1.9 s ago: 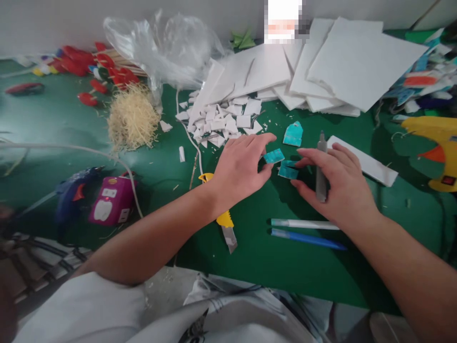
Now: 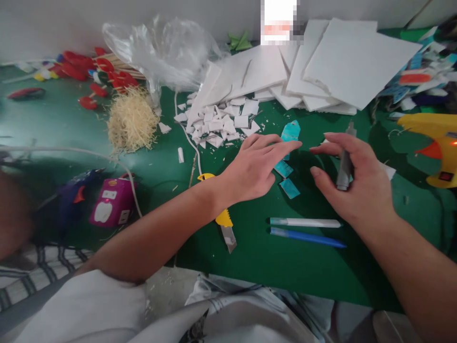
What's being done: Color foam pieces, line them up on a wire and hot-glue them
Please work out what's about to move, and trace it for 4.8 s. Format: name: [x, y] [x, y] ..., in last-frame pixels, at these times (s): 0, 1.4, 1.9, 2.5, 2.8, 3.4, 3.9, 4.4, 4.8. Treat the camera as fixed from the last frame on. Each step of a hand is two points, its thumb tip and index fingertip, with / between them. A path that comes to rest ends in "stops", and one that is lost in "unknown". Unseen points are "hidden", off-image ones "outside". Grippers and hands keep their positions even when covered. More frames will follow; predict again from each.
teal rectangular foam piece: [283, 169] [273, 181] [273, 181] [273, 181] [275, 178] [274, 172] [272, 171] [280, 162] [279, 158]
narrow teal foam strip: [286, 156] [271, 157] [272, 153] [274, 148] [274, 148] [280, 146] [288, 146] stops
left hand: [265, 167]/[294, 147] [260, 157]/[270, 143] [264, 163]/[281, 144] [266, 184]/[283, 158] [270, 161]/[275, 138] [262, 152]/[280, 138] [268, 169]/[285, 138] [268, 162]/[289, 143] [280, 180]/[307, 159]
right hand: [311, 170]/[316, 136] [310, 172]/[313, 142] [310, 173]/[313, 143] [312, 173]/[314, 143] [312, 173]/[315, 143] [312, 172]/[314, 144] [311, 174]/[313, 144] [311, 175]/[313, 146] [318, 171]/[320, 141]

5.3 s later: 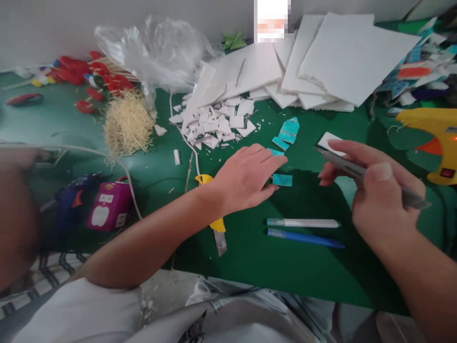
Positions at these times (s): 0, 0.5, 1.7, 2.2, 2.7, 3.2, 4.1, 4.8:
grey craft knife: [368, 175] [351, 181] [345, 181] [342, 181] [344, 182] [345, 186] [344, 186] [343, 181]
left hand: [274, 181]/[281, 164] [273, 181]/[272, 177] stops
right hand: [362, 161]/[335, 147] [305, 167]/[312, 172] [306, 168]/[309, 174] [302, 168]/[307, 174] [304, 168]/[309, 174] [303, 171]/[306, 178] [304, 172]/[307, 186] [302, 167]/[307, 173]

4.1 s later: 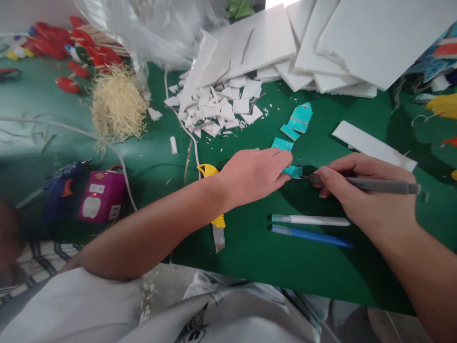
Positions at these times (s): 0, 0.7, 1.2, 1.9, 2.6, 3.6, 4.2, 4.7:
grey craft knife: [364, 183] [363, 177] [355, 176] [359, 180] [361, 182] [345, 177] [348, 178] [353, 181]
right hand: [317, 166]/[319, 181] [315, 160]/[319, 167] [310, 163]/[315, 169] [311, 164]/[315, 170] [313, 165]/[316, 174] [305, 163]/[311, 169] [307, 166]/[312, 172] [310, 167]/[313, 174]

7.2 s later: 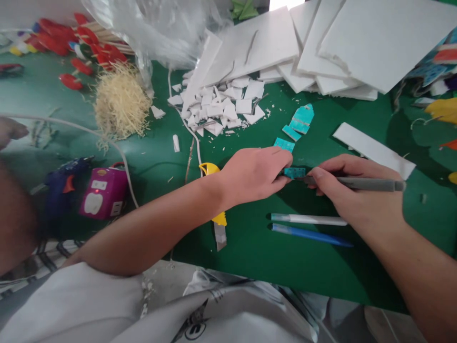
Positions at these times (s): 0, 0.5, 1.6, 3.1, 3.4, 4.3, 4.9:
grey craft knife: [352, 182] [341, 178] [347, 181] [349, 182] [353, 182] [379, 176] [370, 165]
teal rectangular foam piece: [295, 172] [292, 174] [295, 173] [296, 173] [296, 173] [284, 172] [284, 172]
left hand: [283, 175]/[278, 172] [284, 176]/[278, 172] [285, 182]/[279, 171] [279, 176]/[281, 171] [280, 176]/[280, 170] [248, 162]/[251, 158] [265, 145]/[282, 132]
right hand: [309, 169]/[313, 177] [301, 165]/[304, 170] [307, 168]/[309, 174] [306, 169]/[310, 177] [309, 167]/[312, 174] [329, 153]/[330, 162] [327, 157]/[337, 144]

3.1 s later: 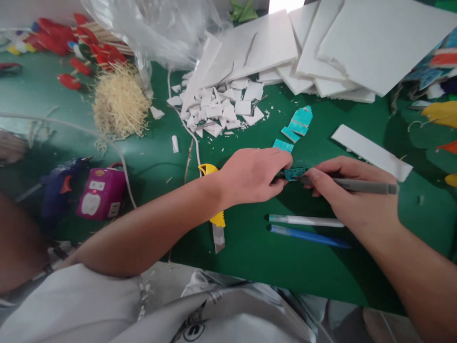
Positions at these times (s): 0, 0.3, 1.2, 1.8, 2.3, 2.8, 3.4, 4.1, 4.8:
grey craft knife: [348, 184] [351, 184] [377, 178] [368, 167] [367, 165] [371, 163] [397, 162] [333, 115] [346, 122]
teal house-shaped foam piece: [301, 120] [301, 120] [301, 120] [301, 120] [301, 120] [301, 120] [301, 120] [302, 120] [323, 130]
teal rectangular foam piece: [295, 174] [295, 174] [283, 173] stops
teal rectangular foam piece: [283, 146] [283, 146] [283, 146] [283, 146] [277, 152] stops
narrow teal foam strip: [291, 134] [291, 134] [291, 134] [291, 134] [282, 141] stops
left hand: [279, 177]/[280, 172] [279, 177]/[279, 171] [247, 163]/[250, 159] [265, 146]/[282, 133] [261, 141]/[285, 123] [263, 146]/[285, 127] [263, 143]/[282, 129] [259, 146]/[277, 118] [258, 148]/[277, 122]
right hand: [305, 171]/[309, 178] [307, 169]/[310, 175] [328, 154]/[329, 163] [326, 158]/[336, 146] [332, 155]/[337, 144] [335, 152]/[338, 142] [348, 145]/[358, 122] [319, 129]/[300, 113] [317, 142]/[310, 125]

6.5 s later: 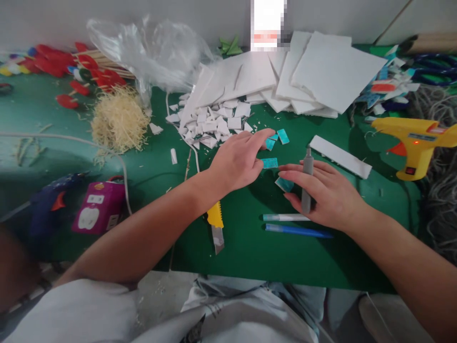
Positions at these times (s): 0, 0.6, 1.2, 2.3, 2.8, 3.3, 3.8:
grey craft knife: [307, 180] [333, 164] [353, 167] [346, 181] [327, 176] [327, 174] [323, 174]
teal house-shaped foam piece: [285, 182] [298, 167] [281, 181] stops
teal rectangular foam piece: [269, 163] [273, 157] stops
left hand: [253, 157]/[271, 134] [257, 161]/[279, 133] [274, 187]/[280, 172] [272, 184]/[279, 170] [274, 185]/[276, 173] stops
right hand: [286, 190]/[279, 179] [297, 179]/[294, 155] [327, 163]/[323, 144] [306, 166]/[312, 170] [297, 164]/[303, 169] stops

